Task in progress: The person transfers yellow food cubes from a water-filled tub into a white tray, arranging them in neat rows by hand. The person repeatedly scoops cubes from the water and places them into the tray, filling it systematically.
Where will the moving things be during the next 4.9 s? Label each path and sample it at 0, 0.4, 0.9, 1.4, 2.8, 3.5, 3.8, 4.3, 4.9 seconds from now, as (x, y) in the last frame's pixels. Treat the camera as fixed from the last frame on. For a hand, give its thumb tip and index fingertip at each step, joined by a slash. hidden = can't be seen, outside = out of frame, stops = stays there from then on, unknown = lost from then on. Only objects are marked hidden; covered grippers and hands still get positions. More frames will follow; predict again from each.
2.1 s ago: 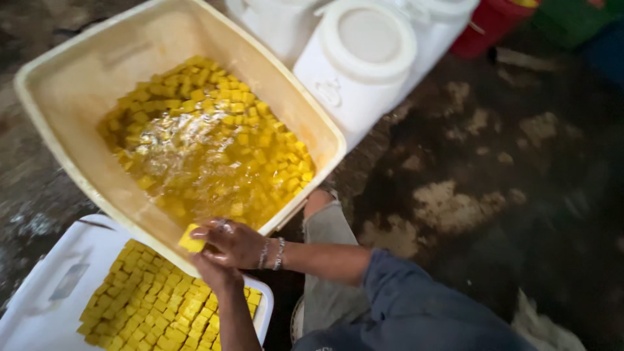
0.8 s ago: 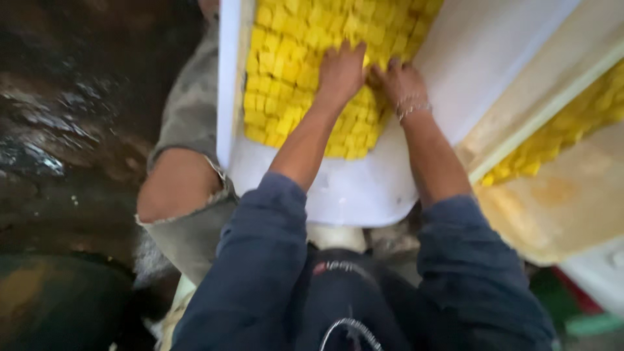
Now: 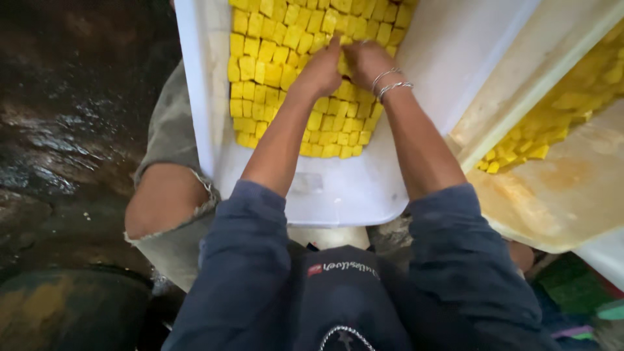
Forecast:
handful of yellow cubes: hidden hidden hidden hidden hidden (434, 56) (441, 51) (519, 87) (410, 85)
handful of yellow cubes: hidden hidden hidden hidden hidden hidden hidden (546, 132) (401, 206)
left hand: (332, 69)/(337, 33) (325, 72)/(330, 59) (308, 65)/(307, 55) (489, 80)/(498, 61) (406, 111)/(408, 99) (454, 83)/(442, 63) (441, 83)/(436, 60) (554, 126)/(560, 116) (388, 204)/(429, 196)
right hand: (353, 63)/(347, 51) (354, 55)/(347, 35) (617, 156)/(608, 164) (476, 149)/(479, 147) (494, 79)/(503, 70) (493, 70)/(483, 76) (494, 76)/(518, 50) outside (416, 214)/(495, 210)

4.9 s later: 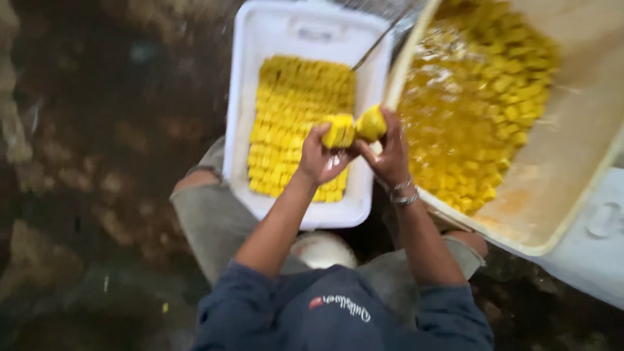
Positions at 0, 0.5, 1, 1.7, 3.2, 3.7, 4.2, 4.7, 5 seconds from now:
handful of yellow cubes: (371, 124) (333, 115) (315, 134) (318, 142) (324, 154) (324, 154) hidden hidden hidden
handful of yellow cubes: (337, 132) (289, 123) (284, 111) (289, 126) (289, 139) (301, 140) hidden hidden hidden
left hand: (326, 125)/(350, 121) (283, 112)/(291, 115) (292, 115)/(279, 113) (293, 135)/(283, 120) (282, 146)/(278, 130) (292, 148)/(291, 127) (342, 93)/(340, 83) (429, 162)/(426, 155) (445, 175)/(455, 159)
right hand: (354, 144)/(381, 110) (319, 116)/(334, 94) (305, 139)/(296, 129) (307, 139)/(308, 134) (310, 113)/(310, 106) (351, 184)/(350, 176) (487, 215)/(487, 214) (481, 162)/(475, 148) (458, 156)/(451, 148)

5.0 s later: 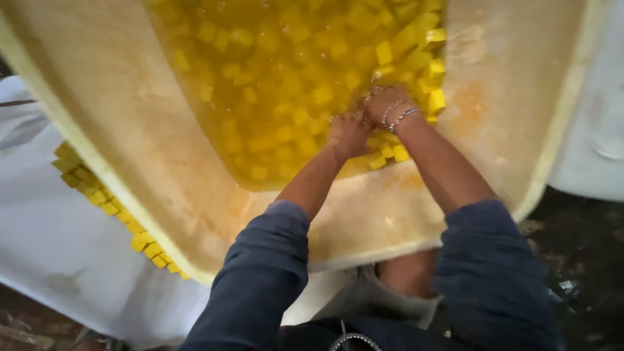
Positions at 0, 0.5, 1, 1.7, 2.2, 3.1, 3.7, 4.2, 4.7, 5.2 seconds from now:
handful of yellow cubes: hidden hidden (387, 95) (235, 333) (200, 297) (178, 225) hidden hidden hidden hidden
handful of yellow cubes: hidden hidden (337, 123) (278, 210) (238, 267) (269, 256) (261, 258) (195, 262) (197, 336) (226, 345)
left hand: (368, 146)/(372, 115) (363, 149)/(372, 121) (348, 128)/(349, 120) (241, 278)/(256, 270) (215, 258)/(234, 255) (250, 243)/(262, 239) (246, 243)/(254, 237) (182, 261)/(179, 245) (182, 321)/(179, 297) (202, 331)/(207, 306)
right hand: (372, 113)/(360, 103) (376, 101)/(378, 100) (387, 108)/(382, 74) (246, 342)/(228, 341) (205, 306)/(197, 291) (182, 227)/(166, 220) (196, 207)/(194, 200) (166, 270)/(161, 266) outside outside

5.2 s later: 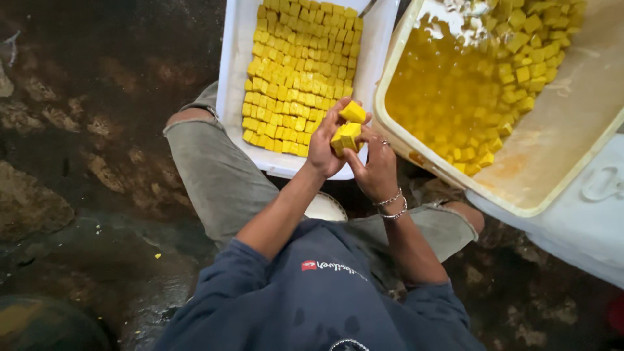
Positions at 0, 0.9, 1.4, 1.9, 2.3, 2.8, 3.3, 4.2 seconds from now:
handful of yellow cubes: (348, 129) (347, 99) (343, 25) (357, 51) (357, 64) hidden hidden hidden
left hand: (329, 109)/(348, 96) (329, 97)/(341, 89) (324, 35)/(334, 29) (308, 32)/(304, 30) outside (296, 12)/(296, 6) (427, 75)/(428, 72) (375, 114)/(379, 100)
right hand: (343, 150)/(358, 133) (342, 109)/(350, 88) (334, 34)/(346, 8) (356, 51)/(357, 38) (361, 75)/(355, 71) (362, 53)/(356, 47) (458, 108)/(454, 104) (474, 109)/(479, 110)

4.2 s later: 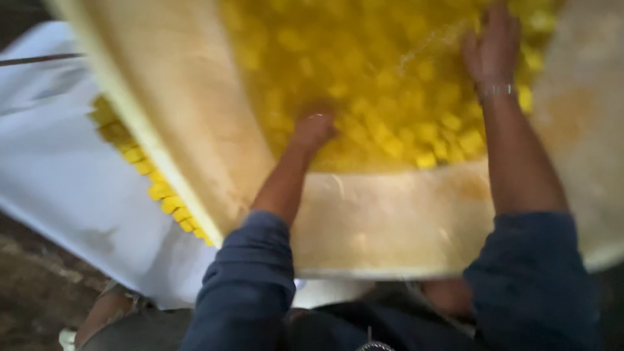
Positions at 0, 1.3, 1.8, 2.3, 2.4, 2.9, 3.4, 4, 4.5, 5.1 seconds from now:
handful of yellow cubes: hidden hidden hidden outside (408, 15) outside (245, 280) (230, 167) (230, 162) hidden
handful of yellow cubes: hidden hidden hidden (330, 16) (326, 53) (253, 289) (219, 271) (231, 211) (206, 204) (206, 214)
left hand: (336, 131)/(332, 109) (306, 14)/outside (322, 8)/outside outside (316, 38)/(318, 33) (233, 292)/(250, 266) (198, 277)/(221, 252) (219, 211)/(231, 206) (185, 204)/(198, 187) (188, 205)/(216, 188)

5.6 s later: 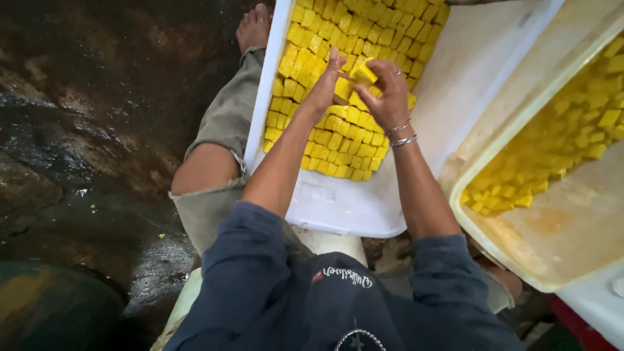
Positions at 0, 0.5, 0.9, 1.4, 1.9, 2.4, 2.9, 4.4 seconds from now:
handful of yellow cubes: (354, 82) (340, 61) (334, 55) (330, 69) hidden hidden hidden hidden
left hand: (332, 54)/(347, 59) (330, 24)/(328, 27) (328, 63)/(325, 54) (319, 76)/(323, 67) (430, 119)/(426, 88) (422, 118)/(422, 108) (431, 149)/(433, 148) (515, 174)/(511, 168)
right hand: (354, 89)/(365, 69) (350, 73)/(345, 52) (337, 91)/(334, 79) (340, 76)/(337, 62) (582, 155)/(575, 152) (463, 180)/(459, 168) (478, 167)/(481, 158) (532, 214)/(567, 210)

